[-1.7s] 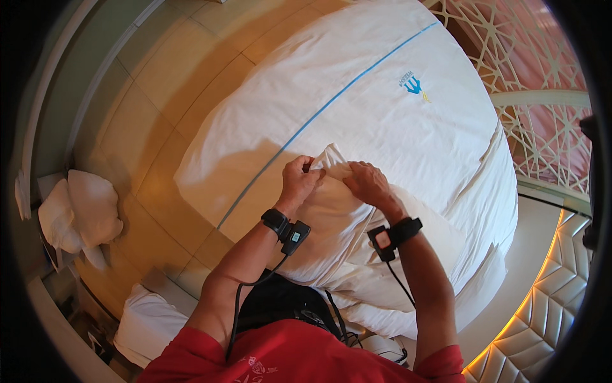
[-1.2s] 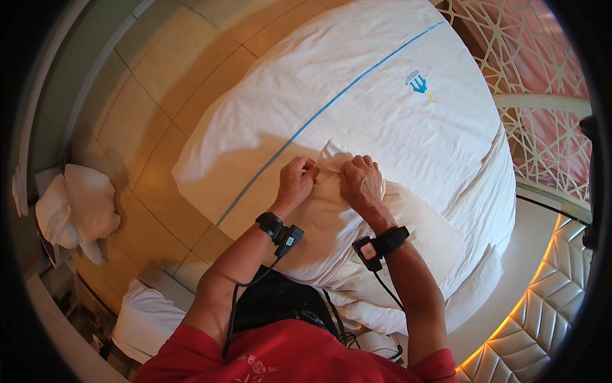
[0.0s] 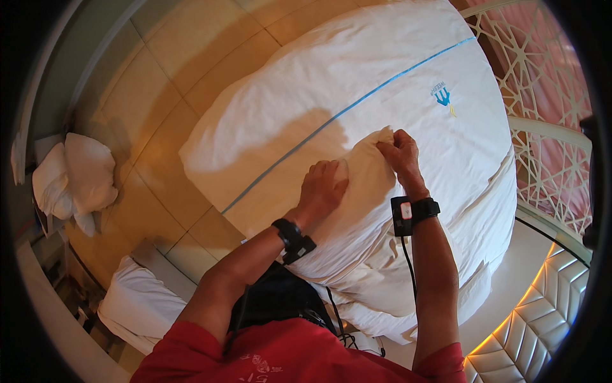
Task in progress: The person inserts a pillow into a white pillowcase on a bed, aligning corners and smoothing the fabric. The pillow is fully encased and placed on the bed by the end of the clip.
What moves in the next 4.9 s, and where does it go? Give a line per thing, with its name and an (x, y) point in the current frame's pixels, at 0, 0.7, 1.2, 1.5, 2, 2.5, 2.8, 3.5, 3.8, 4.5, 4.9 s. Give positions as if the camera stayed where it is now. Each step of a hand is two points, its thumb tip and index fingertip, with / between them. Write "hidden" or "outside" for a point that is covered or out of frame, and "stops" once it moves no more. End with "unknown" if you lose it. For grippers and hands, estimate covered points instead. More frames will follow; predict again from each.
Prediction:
cream pillow: (387, 273) (380, 277) (392, 254) (400, 262) (409, 260) (409, 256) (397, 256) (413, 288) (459, 283) (418, 264) (418, 259)
white pillowcase: (354, 211) (349, 205) (337, 203) (332, 210) (334, 196) (328, 178) (332, 181) (371, 241) (438, 242) (391, 225) (387, 220)
left hand: (341, 183)/(340, 166) (359, 255)/(362, 238) (359, 253)/(361, 246) (346, 252)/(348, 252) (375, 207)/(368, 206) (396, 199)/(380, 182) (388, 217)/(379, 195) (417, 249)/(421, 243) (425, 268)/(442, 265) (378, 260)/(380, 252) (376, 266)/(373, 262)
right hand: (377, 143)/(383, 143) (391, 151)/(395, 149) (412, 222)/(424, 208) (384, 251)/(398, 231) (376, 250)/(386, 235) (378, 261)/(387, 246) (416, 241)/(436, 218) (438, 275)/(440, 279) (443, 298)/(446, 305) (364, 281)/(364, 277) (410, 284)/(411, 281)

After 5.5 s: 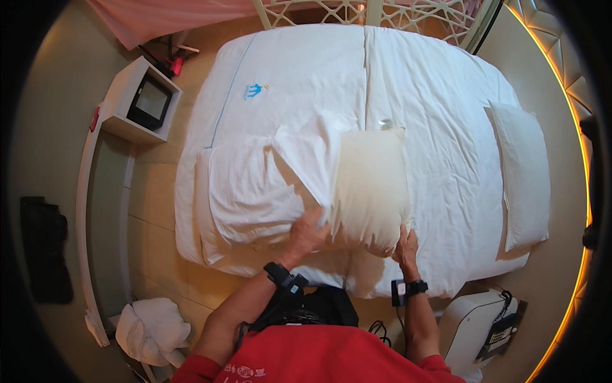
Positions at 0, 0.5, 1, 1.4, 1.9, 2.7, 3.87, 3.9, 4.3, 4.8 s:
cream pillow: (370, 191) (375, 189) (374, 174) (387, 176) (399, 181) (391, 194) (402, 189) (402, 191) (395, 193) (394, 186)
white pillowcase: (268, 187) (269, 193) (271, 192) (279, 194) (289, 195) (293, 193) (296, 205) (297, 204) (295, 201) (300, 198)
left hand: (326, 224)/(320, 213) (340, 231)/(336, 208) (262, 228)/(254, 219) (256, 222)/(248, 221) (265, 234)/(246, 226) (361, 213)/(353, 206) (315, 265)/(315, 269) (318, 265)/(317, 269) (373, 247)/(365, 248) (396, 249)/(389, 241)
right hand: (399, 227)/(402, 236) (376, 237)/(387, 224) (369, 192)/(369, 196) (386, 226)/(382, 229) (405, 225)/(400, 235) (398, 244)/(410, 235) (400, 257)/(392, 266) (403, 256)/(396, 264) (411, 240)/(407, 246) (393, 251)/(400, 240)

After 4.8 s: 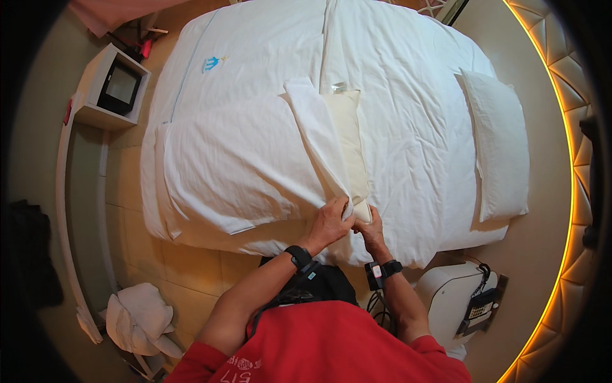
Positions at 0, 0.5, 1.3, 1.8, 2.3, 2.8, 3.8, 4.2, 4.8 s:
cream pillow: (350, 148) (345, 138) (233, 177) (272, 146) (318, 136) (327, 141) (310, 132) (300, 123) (250, 134)
white pillowcase: (251, 163) (252, 162) (165, 185) (189, 167) (216, 157) (227, 157) (210, 158) (204, 165) (184, 160)
left hand: (352, 213)/(345, 205) (348, 214)/(352, 198) (210, 271)/(202, 241) (236, 217)/(230, 207) (284, 195)/(280, 187) (287, 195)/(283, 196) (209, 190)/(204, 178) (179, 193)/(177, 196) (185, 187)/(183, 185)
right hand: (352, 217)/(360, 205) (358, 211)/(357, 209) (203, 254)/(206, 238) (227, 207)/(242, 201) (285, 196)/(306, 168) (303, 186)/(311, 180) (285, 187)/(288, 188) (255, 177)/(260, 176) (209, 168)/(213, 166)

